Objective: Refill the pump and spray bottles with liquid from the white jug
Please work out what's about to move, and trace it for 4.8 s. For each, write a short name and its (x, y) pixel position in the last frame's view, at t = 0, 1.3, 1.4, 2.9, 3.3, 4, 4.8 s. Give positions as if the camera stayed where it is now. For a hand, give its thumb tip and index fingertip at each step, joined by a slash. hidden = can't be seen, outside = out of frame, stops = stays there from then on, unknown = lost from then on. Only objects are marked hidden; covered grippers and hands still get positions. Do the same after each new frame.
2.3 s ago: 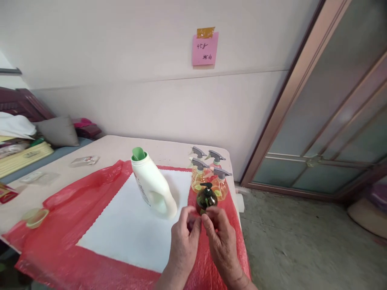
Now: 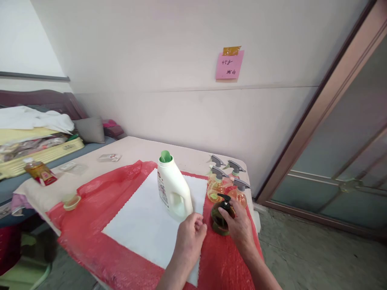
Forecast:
dark green pump bottle: (221, 217) (193, 231) (193, 229) (190, 229) stops
black pump head: (225, 200) (164, 207) (163, 206) stops
left hand: (203, 224)/(205, 220) (180, 204)/(185, 209) (177, 203)/(183, 207) (177, 203)/(181, 207) (174, 201)/(178, 205) (174, 201)/(180, 206) (174, 201)/(179, 208)
right hand: (221, 207)/(223, 201) (200, 237)/(202, 218) (204, 232)/(200, 215) (209, 222)/(195, 216) (206, 231)/(198, 216) (205, 231)/(198, 218) (206, 220)/(187, 223)

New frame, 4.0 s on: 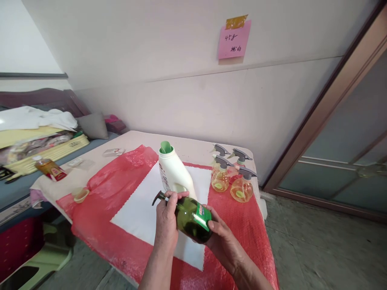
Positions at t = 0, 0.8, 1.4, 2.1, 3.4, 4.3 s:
dark green pump bottle: (194, 220) (195, 221) (192, 222) (200, 219) (166, 135) (166, 134)
black pump head: (161, 197) (162, 196) (159, 195) (136, 201) (132, 197) (131, 196)
left hand: (176, 193)/(182, 197) (176, 192)/(182, 199) (172, 191)/(178, 200) (140, 190)/(148, 196) (141, 187)/(148, 195) (140, 187)/(148, 195)
right hand: (209, 221)/(201, 208) (210, 210)/(191, 213) (210, 213)/(193, 212) (217, 226)/(209, 207) (163, 139)/(166, 118) (159, 134)/(170, 113)

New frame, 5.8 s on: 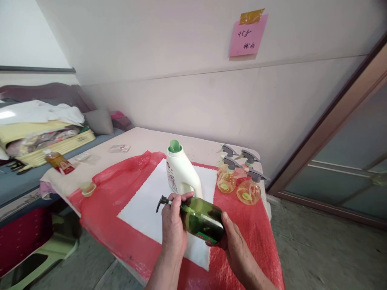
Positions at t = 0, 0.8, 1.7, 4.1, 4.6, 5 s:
dark green pump bottle: (203, 220) (199, 226) (199, 228) (149, 164) stops
black pump head: (164, 201) (164, 196) (166, 194) (145, 151) stops
smooth yellow spray bottle: (249, 193) (249, 193) (249, 193) (249, 193) (249, 195) (213, 217)
gray spray head with peach trigger: (256, 176) (256, 176) (256, 176) (256, 176) (254, 185) (202, 198)
left hand: (178, 193)/(182, 201) (176, 191)/(180, 200) (177, 192)/(181, 201) (278, 205)/(288, 193) (263, 192)/(266, 186) (194, 187)/(199, 185)
right hand: (222, 212)/(207, 209) (216, 217)/(199, 217) (216, 218)/(195, 219) (249, 209)/(237, 213) (267, 214)/(253, 217) (234, 205)/(219, 204)

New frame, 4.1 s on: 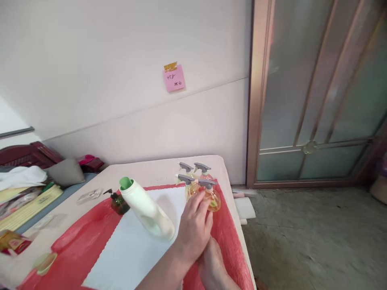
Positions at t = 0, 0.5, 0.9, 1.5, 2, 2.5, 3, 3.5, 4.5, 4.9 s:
smooth yellow spray bottle: (212, 201) (207, 205) (184, 240) (170, 256) (167, 259) (168, 252) (177, 225) (149, 177) (132, 165) (172, 192)
gray spray head with peach trigger: (207, 184) (201, 197) (158, 227) (126, 241) (117, 242) (93, 253) (77, 267) (88, 256) stops
left hand: (209, 211)/(214, 198) (199, 202)/(202, 196) (128, 224)/(144, 217) (140, 227)/(150, 230) (130, 228)/(137, 237) (108, 231)/(116, 236) (90, 241)/(99, 244) (92, 238)/(103, 241) (89, 239)/(99, 242) (92, 238)/(103, 241)
right hand: (200, 221)/(192, 228) (221, 218)/(212, 226) (186, 222)/(176, 227) (165, 247)/(165, 240) (170, 239)/(153, 254) (164, 264)/(167, 235) (163, 234)/(172, 210) (131, 190)/(131, 167) (104, 173)/(113, 153) (155, 194)/(161, 184)

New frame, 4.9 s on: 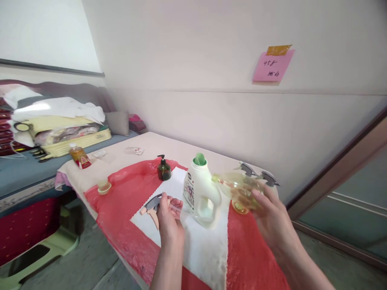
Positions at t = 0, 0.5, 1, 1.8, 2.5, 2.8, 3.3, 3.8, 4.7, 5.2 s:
smooth yellow spray bottle: (239, 188) (241, 232) (253, 232) (234, 234) (237, 236) (231, 243) (231, 248) (231, 255) (208, 251) (150, 179)
gray spray head with peach trigger: (152, 205) (167, 205) (172, 212) (205, 213) (207, 213) (205, 212) (207, 207) (208, 207) (183, 216) (150, 169)
left hand: (164, 193)/(169, 199) (175, 193)/(178, 200) (173, 196)/(179, 202) (207, 205)/(215, 210) (209, 205)/(215, 211) (209, 206)/(212, 215) (210, 204)/(212, 213) (211, 206)/(212, 215) (208, 240)/(199, 222) (154, 172)/(150, 171)
right hand: (253, 188)/(250, 178) (260, 233)/(251, 218) (275, 236)/(266, 219) (253, 244)/(248, 224) (253, 249)/(250, 229) (251, 239)/(229, 235) (248, 256)/(235, 240) (240, 239)/(218, 253) (219, 277)/(209, 233) unknown

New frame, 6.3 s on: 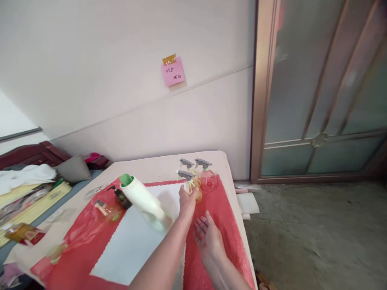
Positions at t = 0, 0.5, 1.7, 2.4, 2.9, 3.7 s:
ribbed yellow spray bottle: (195, 189) (189, 219) (151, 252) (153, 254) (175, 227) (120, 175)
gray spray head with green trigger: (187, 175) (154, 210) (101, 243) (102, 242) (74, 266) (79, 256)
left hand: (197, 187)/(186, 183) (177, 208)/(174, 204) (123, 229)/(130, 233) (123, 227)/(131, 233) (90, 239)/(103, 240) (99, 232)/(110, 235)
right hand: (206, 209)/(201, 216) (199, 208)/(191, 207) (165, 234)/(156, 243) (164, 239)/(159, 239) (179, 222)/(177, 217) (120, 183)/(115, 163)

